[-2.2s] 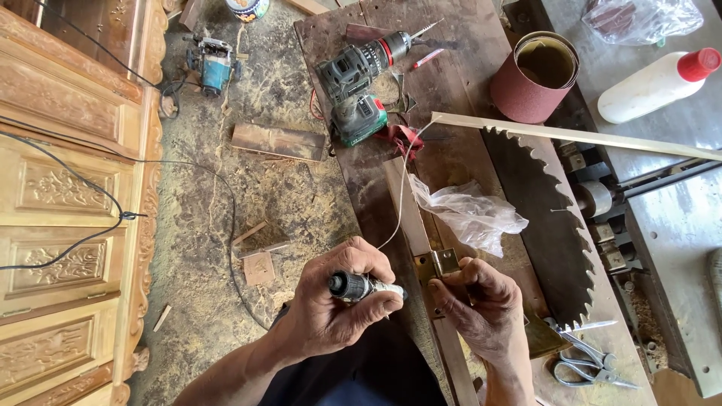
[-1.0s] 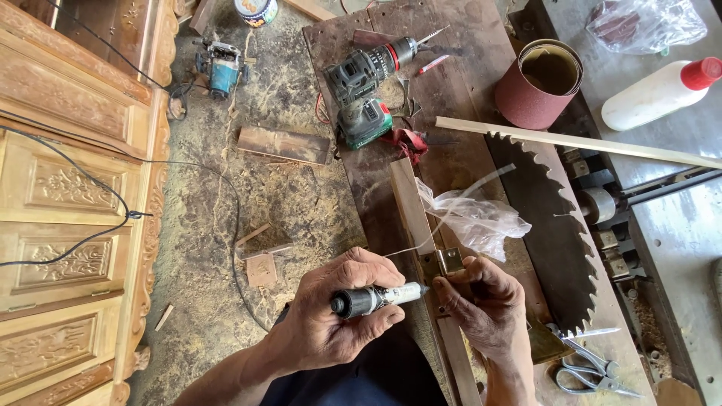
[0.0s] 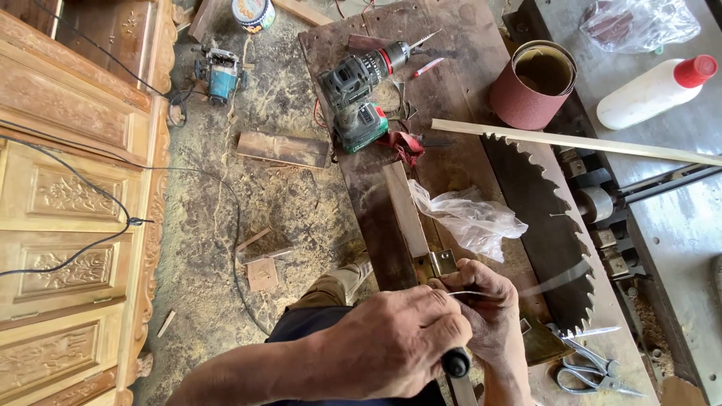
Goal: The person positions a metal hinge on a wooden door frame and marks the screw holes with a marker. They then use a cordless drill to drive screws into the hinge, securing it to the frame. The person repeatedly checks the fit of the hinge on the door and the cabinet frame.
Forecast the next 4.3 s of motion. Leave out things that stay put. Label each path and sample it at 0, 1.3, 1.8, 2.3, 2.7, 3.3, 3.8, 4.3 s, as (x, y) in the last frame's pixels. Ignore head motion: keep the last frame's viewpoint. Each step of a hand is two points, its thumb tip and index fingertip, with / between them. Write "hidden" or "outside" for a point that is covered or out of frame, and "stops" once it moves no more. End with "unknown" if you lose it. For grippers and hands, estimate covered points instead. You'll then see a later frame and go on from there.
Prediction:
black and white marker: (453, 359) (388, 321) (564, 364) (472, 343) (465, 332) (477, 338) (469, 304) hidden
brass hinge: (434, 265) (465, 260) hidden hidden hidden hidden hidden hidden
left hand: (456, 350)/(454, 341) (379, 339)/(375, 311) (445, 361)/(467, 341) (436, 342)/(453, 312) (428, 317)/(422, 296) (458, 337)/(456, 313) (448, 294)/(448, 237) (377, 103)/(365, 87)
right hand: (430, 295)/(458, 303) (478, 290)/(465, 268) (568, 378)/(528, 347) (461, 356)/(453, 311) (449, 350)/(440, 307) (454, 349)/(447, 298) (458, 307)/(451, 284) (476, 246)/(477, 228)

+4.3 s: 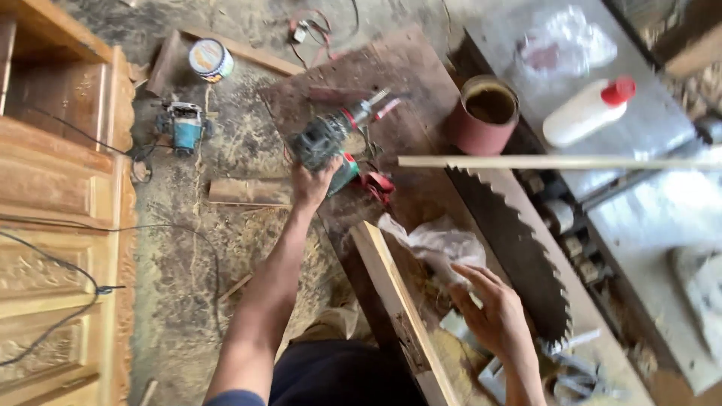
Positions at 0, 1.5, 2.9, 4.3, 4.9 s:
green and black cordless drill: (327, 144) (382, 330) (418, 392) (438, 382) (466, 364)
left hand: (341, 160)/(327, 145) (366, 376)/(367, 269) (384, 397)/(364, 301) (406, 403)/(406, 320) (425, 395)/(431, 295)
right hand: (453, 286)/(451, 266) (446, 346)/(428, 311) outside/(446, 397) outside/(456, 377) outside/(502, 372)

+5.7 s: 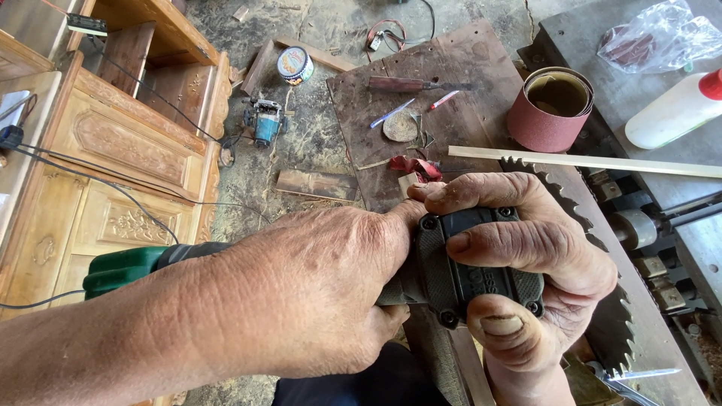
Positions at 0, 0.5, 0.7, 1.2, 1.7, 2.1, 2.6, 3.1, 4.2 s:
green and black cordless drill: (438, 268) (424, 244) (409, 253) (209, 167) (349, 162) (378, 160) (384, 162) stops
wooden door frame: (463, 350) (463, 350) (463, 350) (444, 281) (426, 275) stops
left hand: (410, 313)/(431, 238) (379, 295)/(424, 226) (383, 304)/(404, 235) (176, 163)/(215, 163) (364, 172)/(351, 158) (391, 171)/(369, 146) (395, 178)/(390, 162) (396, 180)/(391, 163) (392, 186)/(376, 165)
right hand: (486, 309)/(459, 252) (593, 288)/(564, 176) (494, 231)/(490, 185) (426, 273)/(425, 203) (460, 269)/(453, 240) (452, 287)/(441, 261) (444, 277)/(437, 278) stops

